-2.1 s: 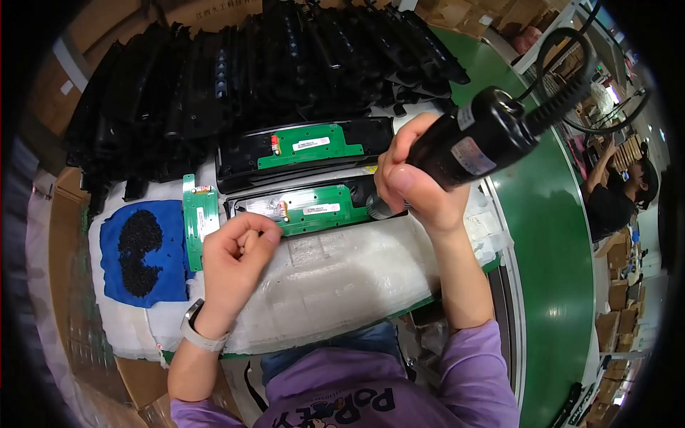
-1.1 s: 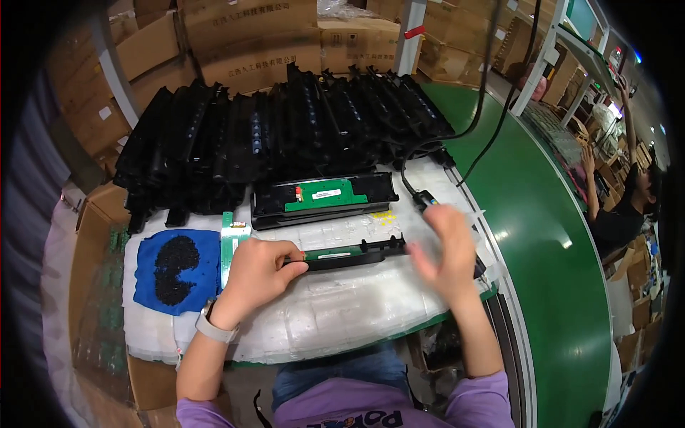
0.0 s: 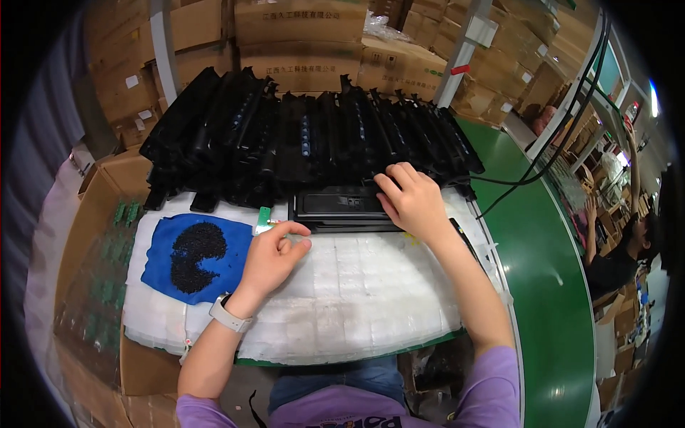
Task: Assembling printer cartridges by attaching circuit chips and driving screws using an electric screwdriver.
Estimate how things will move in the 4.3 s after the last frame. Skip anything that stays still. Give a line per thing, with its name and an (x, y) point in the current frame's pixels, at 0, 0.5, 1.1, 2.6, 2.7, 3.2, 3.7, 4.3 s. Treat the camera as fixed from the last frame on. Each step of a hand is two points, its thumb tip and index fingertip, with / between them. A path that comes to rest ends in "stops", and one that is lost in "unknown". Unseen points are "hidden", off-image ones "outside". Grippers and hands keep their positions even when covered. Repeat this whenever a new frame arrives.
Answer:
black housing with fitted circuit board: (348, 203) (362, 203) stops
black plastic panel housing: (356, 126) (356, 126) (350, 95) (366, 252) (362, 248) stops
black plastic panel housing: hidden hidden hidden (328, 126) (361, 186) (353, 282) (361, 286) (357, 287)
left hand: (305, 244)/(305, 238) (321, 253)/(325, 256) (300, 236)/(299, 242) (325, 159)/(313, 163) (332, 234)/(321, 237) (329, 306)/(335, 302) (355, 305)/(336, 304) (208, 252)/(207, 243)
right hand: (378, 199)/(383, 184) (359, 163)/(372, 140) (363, 130)/(366, 127) (409, 268)/(414, 259) (439, 257)/(443, 252) (408, 307)/(412, 291) (404, 307)/(406, 296) (357, 317)/(355, 306)

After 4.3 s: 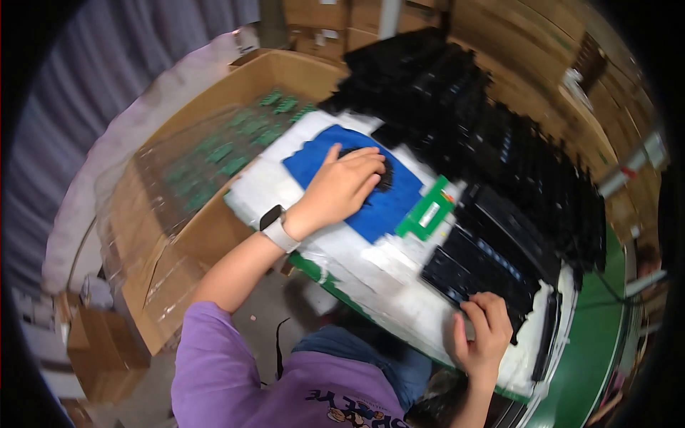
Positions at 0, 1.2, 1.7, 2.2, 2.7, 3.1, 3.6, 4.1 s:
clear plastic tray: (193, 177) (91, 279) (175, 302) (187, 296) (187, 296) (187, 296) hidden hidden
left hand: (372, 177)/(375, 170) (102, 322)/(99, 327) (138, 286)/(133, 289) (91, 248)/(88, 247) (223, 224)/(218, 213) (220, 218)/(216, 214) (200, 200)/(198, 196) (172, 139)/(170, 142)
right hand: (460, 317)/(468, 308) (393, 304)/(388, 294) unknown

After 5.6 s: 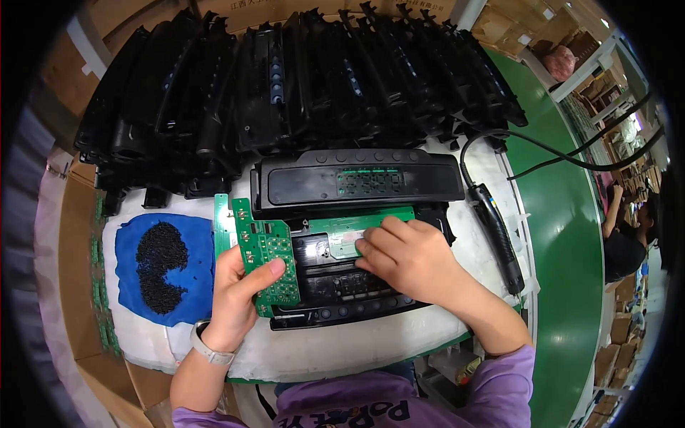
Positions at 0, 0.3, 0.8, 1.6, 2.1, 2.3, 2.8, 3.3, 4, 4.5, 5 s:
black electric screwdriver: (497, 238) (497, 238) (497, 238) (497, 238) (497, 238) (497, 238) (497, 238) (497, 238) (497, 238) (498, 230) (581, 288)
green circuit board: (268, 257) (267, 257) (262, 259) (366, 293) stops
left hand: (276, 261)/(283, 253) (279, 263)/(285, 255) (288, 269)/(287, 257) (344, 336)/(357, 281) (345, 328)/(358, 280) (344, 327)/(357, 281) (342, 329)/(349, 299) (341, 332)/(351, 298) (147, 247)/(145, 242) (156, 221)/(167, 218) (299, 240)/(317, 239)
right hand: (370, 261)/(369, 248) (378, 262)/(371, 243) (382, 253)/(375, 243) (391, 274)/(373, 261) (389, 278)/(373, 266) (390, 277)/(373, 265) (387, 289)/(373, 269) (387, 287)/(377, 260) (435, 235)/(437, 221) (481, 232)/(493, 219) (574, 306)/(548, 177)

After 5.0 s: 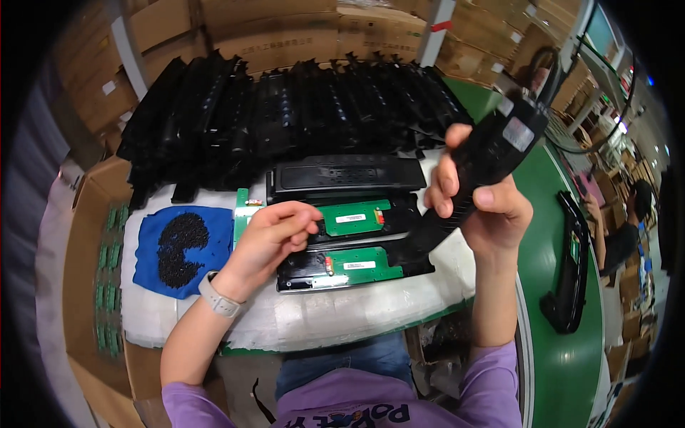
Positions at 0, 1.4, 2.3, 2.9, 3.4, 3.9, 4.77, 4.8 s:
black electric screwdriver: (477, 166) (385, 130) (368, 129) (357, 127) (343, 130) (400, 132) (379, 128) (379, 127)
left hand: (306, 211)/(319, 214) (320, 244)/(326, 242) (304, 223)/(309, 227) (300, 215)/(303, 227) (303, 219)/(307, 227) (310, 227)/(314, 227) (256, 205)/(266, 197) (258, 206)/(268, 198)
right hand: (490, 189)/(449, 128) (390, 85)/(377, 104) (326, 146)/(333, 132) (319, 137)/(327, 142) (308, 153)/(319, 147) (426, 94)/(399, 96) (344, 136)/(344, 129) (343, 137)/(343, 130)

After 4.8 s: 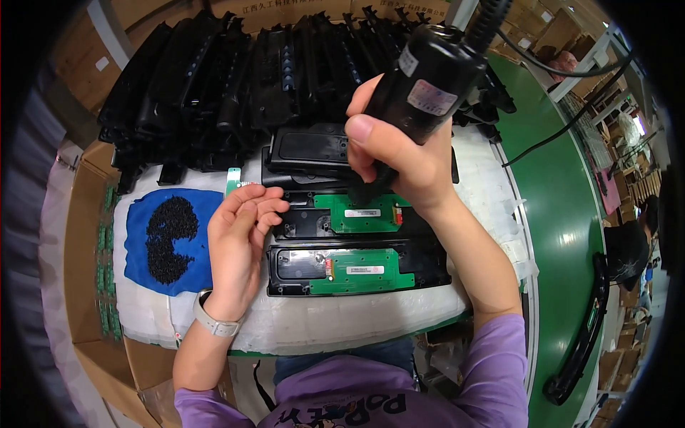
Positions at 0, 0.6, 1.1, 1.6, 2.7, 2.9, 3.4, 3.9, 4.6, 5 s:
black electric screwdriver: (411, 113) (386, 118) (462, 143) (453, 150) (388, 136) (375, 141) (465, 146) (455, 153) (470, 114) (445, 106)
left hand: (250, 196)/(262, 185) (276, 197)/(293, 211) (296, 217)/(302, 212) (302, 219)/(313, 220) (268, 197)/(288, 204) (273, 198)/(290, 207) (301, 220)/(299, 228) (306, 224)/(302, 233) (264, 200)/(284, 201) (272, 200)/(286, 199)
right hand: (355, 124)/(357, 110) (327, 151)/(341, 144) (498, 100)/(435, 70) (474, 117)/(437, 87) (321, 171)/(334, 161) (308, 191)/(318, 170) (490, 102)/(436, 80) (488, 105)/(434, 88) (435, 95)/(417, 97) (398, 110)/(399, 113)

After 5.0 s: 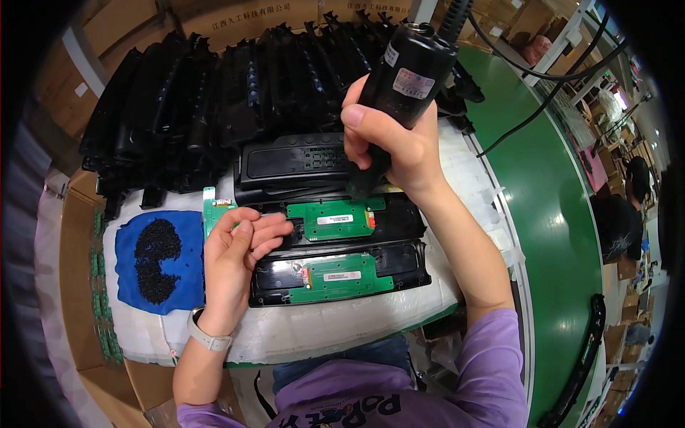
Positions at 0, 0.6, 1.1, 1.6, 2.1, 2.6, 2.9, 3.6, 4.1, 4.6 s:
black electric screwdriver: (396, 105) (373, 110) (425, 134) (416, 155) (416, 155) (392, 114) (393, 113) (431, 133) (428, 162) (425, 165)
left hand: (245, 215)/(258, 213) (255, 219)/(265, 220) (280, 231)/(284, 240) (293, 249)/(292, 248) (291, 247)/(302, 251) (246, 222)/(259, 212) (246, 217)/(263, 216) (274, 235)/(277, 229) (284, 238)/(296, 240) (291, 247)/(299, 245)
right hand: (346, 116)/(352, 119) (324, 128)/(340, 136) (425, 93)/(372, 88) (455, 102)/(392, 94) (443, 103)/(389, 96) (344, 125)/(348, 126) (342, 129)/(353, 131) (400, 136)/(370, 117) (466, 133)/(402, 109) (453, 129)/(393, 112)

